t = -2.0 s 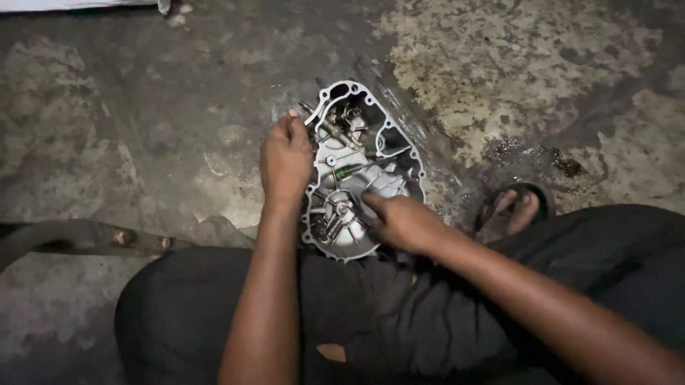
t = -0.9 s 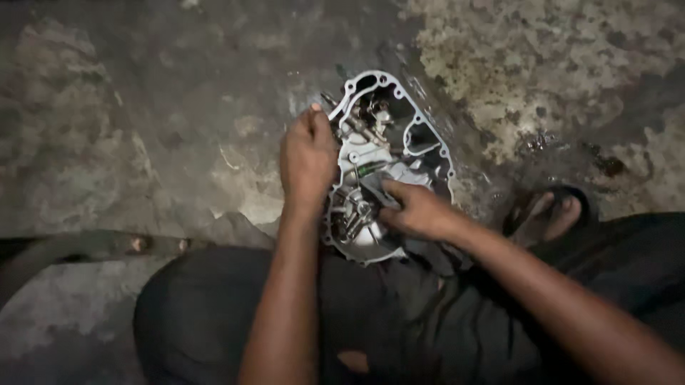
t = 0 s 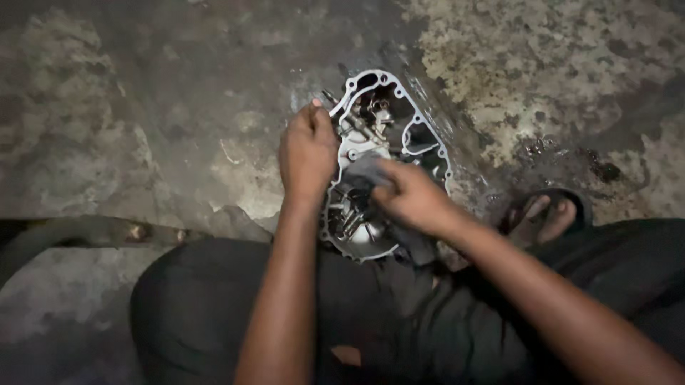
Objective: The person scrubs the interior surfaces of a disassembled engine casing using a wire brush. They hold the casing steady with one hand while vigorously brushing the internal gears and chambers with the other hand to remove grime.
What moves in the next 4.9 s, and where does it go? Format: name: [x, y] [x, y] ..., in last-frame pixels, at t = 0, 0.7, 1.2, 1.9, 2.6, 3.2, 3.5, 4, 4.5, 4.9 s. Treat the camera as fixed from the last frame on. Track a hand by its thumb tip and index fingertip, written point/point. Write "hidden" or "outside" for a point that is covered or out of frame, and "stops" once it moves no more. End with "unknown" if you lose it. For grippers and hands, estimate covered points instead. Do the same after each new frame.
grey cleaning rag: [387, 201] [379, 207] [383, 206] [377, 197] [357, 206] [378, 240] [371, 238] [385, 214] [380, 225] [382, 223]
left hand: [317, 100]/[319, 105] [317, 100]/[327, 119] [322, 107]/[332, 119] [321, 103]/[323, 103] [317, 102]/[327, 121] [316, 100]/[324, 121] [315, 100]/[322, 108] [323, 102]/[334, 125] [321, 106]/[330, 120] [321, 99]/[328, 113]
right hand: [380, 194]/[362, 168] [370, 208]/[355, 181] [373, 213]/[363, 186] [383, 210]/[366, 189] [366, 224]/[349, 203] [391, 257]/[389, 246] [387, 250]/[363, 241] [406, 218]/[380, 203] [390, 237]/[374, 224] [391, 240]/[376, 226]

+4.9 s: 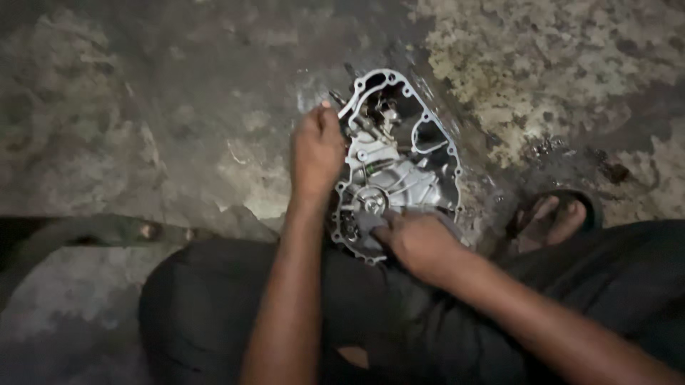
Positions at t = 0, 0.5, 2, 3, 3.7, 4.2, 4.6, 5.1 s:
grey cleaning rag: [385, 227] [372, 212] [374, 209] [372, 208] [372, 208] [373, 210] [373, 211] [374, 204]
left hand: [327, 101]/[333, 115] [325, 105]/[328, 109] [327, 100]/[326, 99] [324, 104]/[331, 119] [324, 110]/[331, 125] [324, 110]/[332, 130] [325, 110]/[333, 128] [324, 108]/[333, 121]
right hand: [394, 244]/[380, 230] [378, 234]/[369, 207] [378, 230]/[367, 207] [379, 230]/[363, 200] [382, 231]/[364, 205] [380, 229]/[371, 205] [383, 233]/[371, 207] [378, 230]/[375, 205]

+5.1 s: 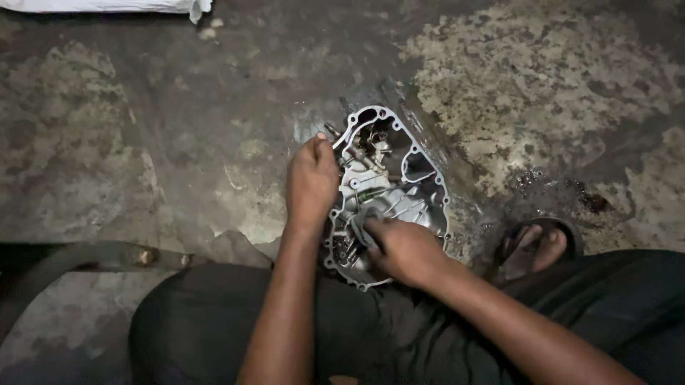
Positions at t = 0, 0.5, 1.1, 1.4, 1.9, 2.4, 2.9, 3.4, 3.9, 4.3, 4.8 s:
grey cleaning rag: [368, 227] [374, 220] [368, 230] [368, 228] [368, 229] [368, 229] [394, 223] [431, 211] [429, 205] [420, 238] [424, 232]
right hand: [372, 252]/[369, 228] [378, 249]/[375, 224] [375, 256]/[367, 228] [375, 253]/[366, 226] [376, 250]/[365, 224] [376, 251]/[366, 227] [392, 227]/[391, 206] [422, 216]/[430, 204] [412, 206]/[413, 195] [374, 255]/[365, 242] [372, 253]/[359, 238]

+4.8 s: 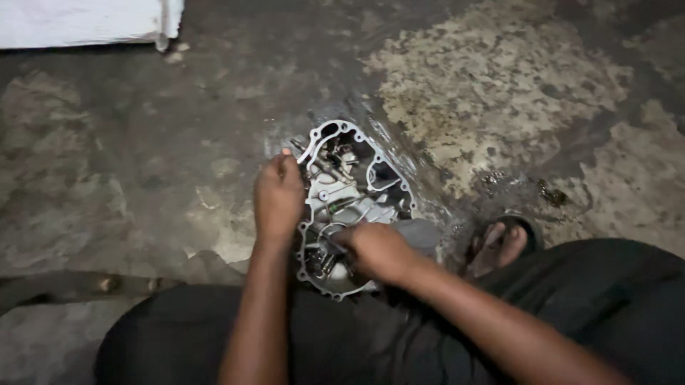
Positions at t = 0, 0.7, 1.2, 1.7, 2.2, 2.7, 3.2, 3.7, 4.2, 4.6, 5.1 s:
grey cleaning rag: [396, 237] [393, 241] [390, 236] [470, 174] [412, 225] [412, 235] [392, 238] [396, 245] [372, 239] [390, 254] [379, 227]
left hand: [287, 152]/[294, 166] [286, 152]/[293, 170] [283, 152]/[287, 165] [293, 147]/[297, 156] [316, 145]/[300, 153] [311, 142]/[292, 153] [313, 141]/[301, 152] [313, 143]/[301, 157] [315, 144]/[304, 154] [319, 146]/[309, 158] [315, 147]/[307, 161]
right hand: [347, 262]/[334, 249] [345, 259]/[332, 249] [347, 251]/[334, 247] [503, 151]/[477, 125] [385, 239]/[377, 238] [365, 272]/[370, 266] [390, 248]/[363, 231] [358, 261]/[347, 252] [370, 251]/[341, 222] [376, 253]/[380, 250] [371, 232]/[360, 213]

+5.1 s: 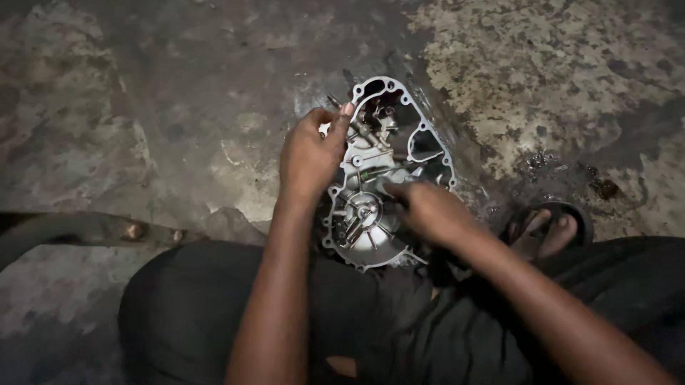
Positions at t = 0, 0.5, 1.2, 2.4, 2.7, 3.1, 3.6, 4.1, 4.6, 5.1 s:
grey cleaning rag: [405, 205] [394, 210] [394, 205] [431, 205] [428, 209] [425, 210] [406, 221] [371, 207] [388, 217] [394, 226]
right hand: [396, 210]/[385, 188] [381, 202]/[376, 193] [382, 204]/[377, 187] [421, 207]/[426, 198] [415, 209]/[419, 205] [414, 211]/[418, 216] [374, 237]/[358, 197] [368, 215]/[361, 208] [372, 224]/[354, 193] [369, 236]/[346, 203]

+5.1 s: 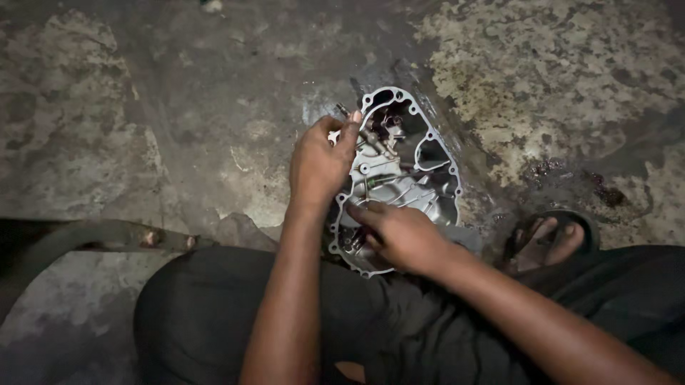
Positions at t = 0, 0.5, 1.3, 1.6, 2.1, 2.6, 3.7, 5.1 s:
silver metal engine casing: [394, 182] [392, 181] [392, 183] [392, 181] [393, 183] [392, 183] [384, 168] [389, 164]
grey cleaning rag: [396, 231] [383, 248] [390, 249] [389, 244] [401, 249] [402, 244] [500, 151] [427, 225]
left hand: [356, 117]/[342, 128] [356, 116]/[340, 131] [357, 117]/[343, 127] [356, 115]/[342, 127] [355, 118]/[339, 128] [357, 118]/[344, 130] [329, 105]/[319, 111] [327, 101]/[303, 104]
right hand: [371, 240]/[349, 208] [373, 259]/[350, 228] [380, 262]/[356, 244] [380, 260]/[354, 239] [378, 267]/[359, 242] [382, 261]/[374, 219] [513, 151]/[512, 152] [378, 249]/[371, 216]

